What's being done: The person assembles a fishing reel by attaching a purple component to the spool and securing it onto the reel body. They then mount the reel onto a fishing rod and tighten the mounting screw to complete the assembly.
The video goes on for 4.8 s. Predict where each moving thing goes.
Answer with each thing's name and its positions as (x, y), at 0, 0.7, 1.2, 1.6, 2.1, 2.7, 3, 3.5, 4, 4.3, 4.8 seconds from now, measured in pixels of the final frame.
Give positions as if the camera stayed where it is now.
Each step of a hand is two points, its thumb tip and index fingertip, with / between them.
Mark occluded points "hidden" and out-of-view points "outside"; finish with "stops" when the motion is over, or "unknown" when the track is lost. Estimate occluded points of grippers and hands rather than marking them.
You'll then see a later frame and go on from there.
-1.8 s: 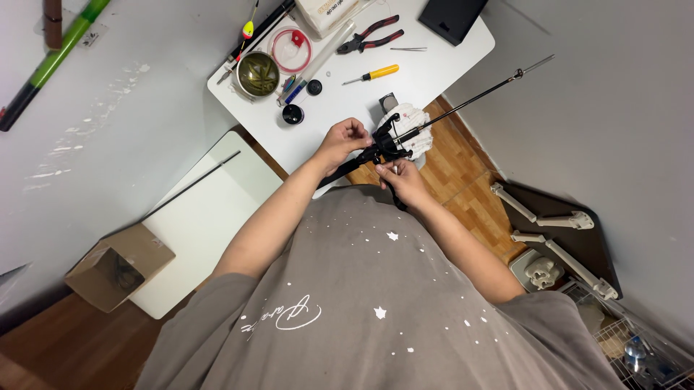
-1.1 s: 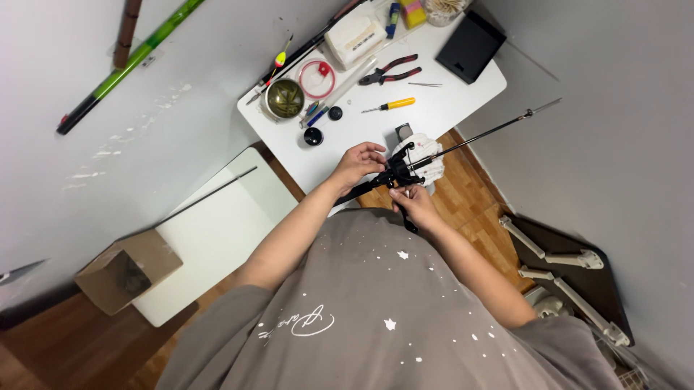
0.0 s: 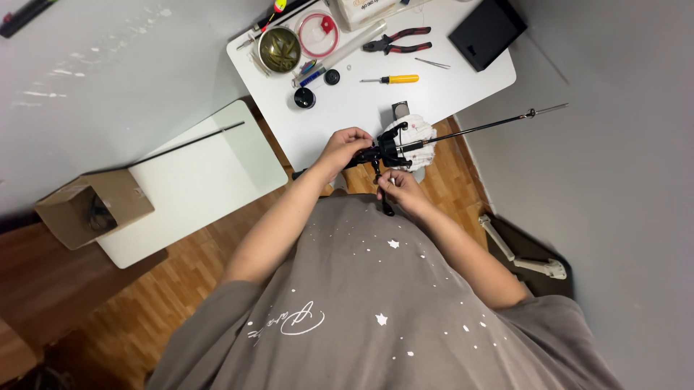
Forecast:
black spinning fishing reel: (386, 149) (352, 138) (339, 130) (332, 124) (329, 128) (354, 147) (361, 153) (360, 154) (354, 153) (354, 152) (361, 143)
small purple reel component: hidden hidden hidden hidden hidden (405, 97) (397, 112) (411, 110) (418, 110) (417, 111) (417, 118)
left hand: (367, 143)/(371, 141) (347, 134)/(351, 126) (349, 126)/(352, 127) (345, 124)/(347, 112) (335, 130)/(339, 116) (354, 130)/(361, 118) (366, 138)/(364, 127) (365, 133)/(365, 135) (356, 140)/(363, 132) (349, 133)/(357, 124) (375, 174)/(370, 165)
right hand: (380, 180)/(380, 184) (443, 127)/(441, 130) (457, 49)/(463, 42) (458, 35)/(462, 32) (457, 35)/(456, 31) (416, 93)/(415, 87) (407, 111)/(405, 105) (420, 109)/(419, 103) (427, 109)/(426, 102) (426, 110)/(425, 104) (426, 116)/(425, 110)

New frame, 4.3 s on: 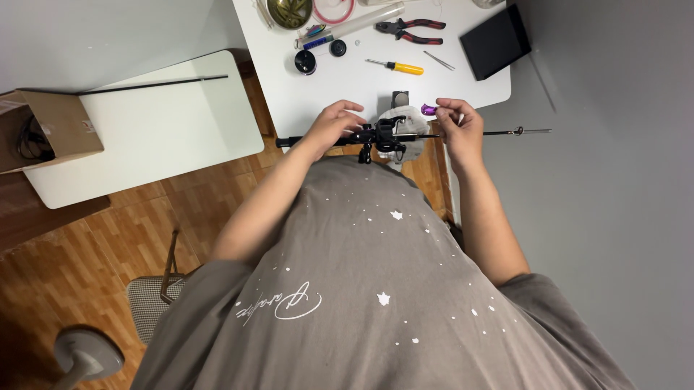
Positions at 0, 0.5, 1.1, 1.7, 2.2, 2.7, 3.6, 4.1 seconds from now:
small purple reel component: (428, 109) (427, 116) (426, 114) (394, 118) (398, 119) (405, 127) stops
cotton swab: hidden hidden hidden (430, 128) (445, 131) (422, 130) (422, 138) (418, 144)
left hand: (353, 119)/(362, 111) (368, 166)/(364, 156) (362, 169)/(352, 165) (389, 128)/(391, 107) (399, 132)/(386, 123) (403, 140)/(394, 128) (401, 141)/(392, 135) (399, 139)/(394, 137)
right hand: (438, 110)/(438, 104) (436, 116)/(435, 110) (438, 117)/(439, 108) (412, 134)/(419, 117) (445, 129)/(440, 127) (429, 139)/(429, 135) (429, 144)/(427, 140) (428, 152)/(424, 146)

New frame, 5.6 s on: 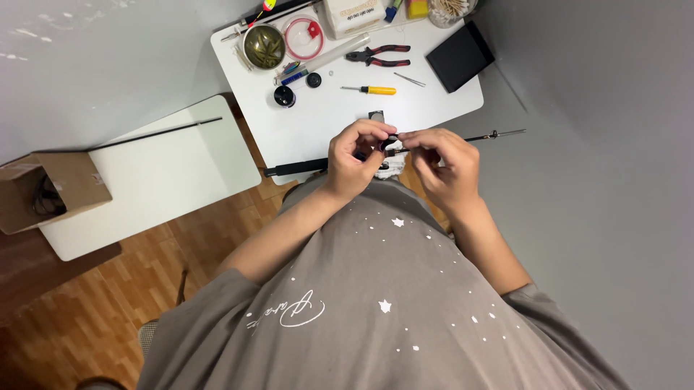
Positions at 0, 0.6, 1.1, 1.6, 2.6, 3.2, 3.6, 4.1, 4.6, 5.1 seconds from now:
small purple reel component: (388, 141) (390, 141) (392, 139) (392, 135) (405, 133) (405, 138) (401, 135) (397, 135) (401, 139) (392, 139)
cotton swab: (401, 147) (401, 143) (411, 138) (411, 132) (418, 143) (419, 141) (416, 142) (414, 145) (416, 143) (406, 153)
left hand: (380, 150)/(382, 139) (390, 149)/(385, 136) (389, 150)/(384, 142) (391, 143)/(384, 142) (402, 149)/(412, 122) (405, 152)/(409, 127) (403, 148)/(410, 121) (395, 143)/(406, 125) (398, 150)/(411, 133) (385, 144)/(400, 130)
right hand: (416, 145)/(412, 141) (414, 152)/(410, 147) (423, 146)/(419, 143) (432, 141)/(428, 140) (431, 141)/(429, 140) (430, 142)/(430, 143) (431, 144)/(430, 148) (425, 149)/(425, 152) (427, 149)/(425, 149) (418, 155)/(412, 150)

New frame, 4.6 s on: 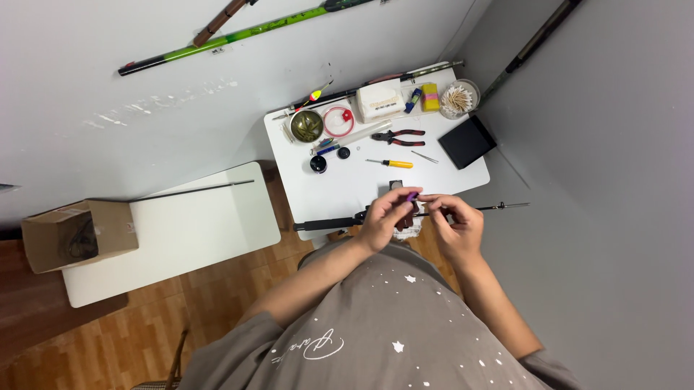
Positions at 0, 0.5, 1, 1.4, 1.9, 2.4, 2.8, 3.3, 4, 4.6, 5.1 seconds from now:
cotton swab: (425, 202) (415, 209) (424, 208) (419, 208) (420, 206) (418, 204) (427, 204) (426, 205) (431, 203) (433, 198) (441, 196)

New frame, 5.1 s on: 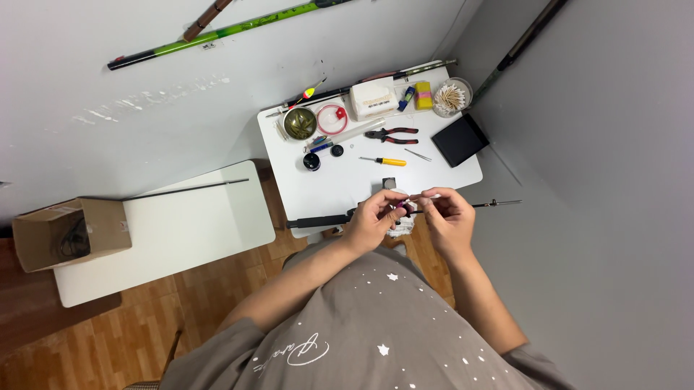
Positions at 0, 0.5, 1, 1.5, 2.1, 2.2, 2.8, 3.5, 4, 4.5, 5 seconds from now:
cotton swab: (425, 197) (413, 203) (415, 202) (412, 204) (413, 201) (409, 202) (417, 206) (411, 204) stops
left hand: (405, 212)/(406, 200) (396, 205)/(400, 194) (397, 206)/(401, 199) (395, 205)/(401, 199) (395, 202)/(401, 196) (391, 198)/(396, 192) (402, 206)/(408, 200) (394, 201)/(399, 194) (393, 200)/(399, 194) (397, 204)/(402, 197) (393, 200)/(400, 192)

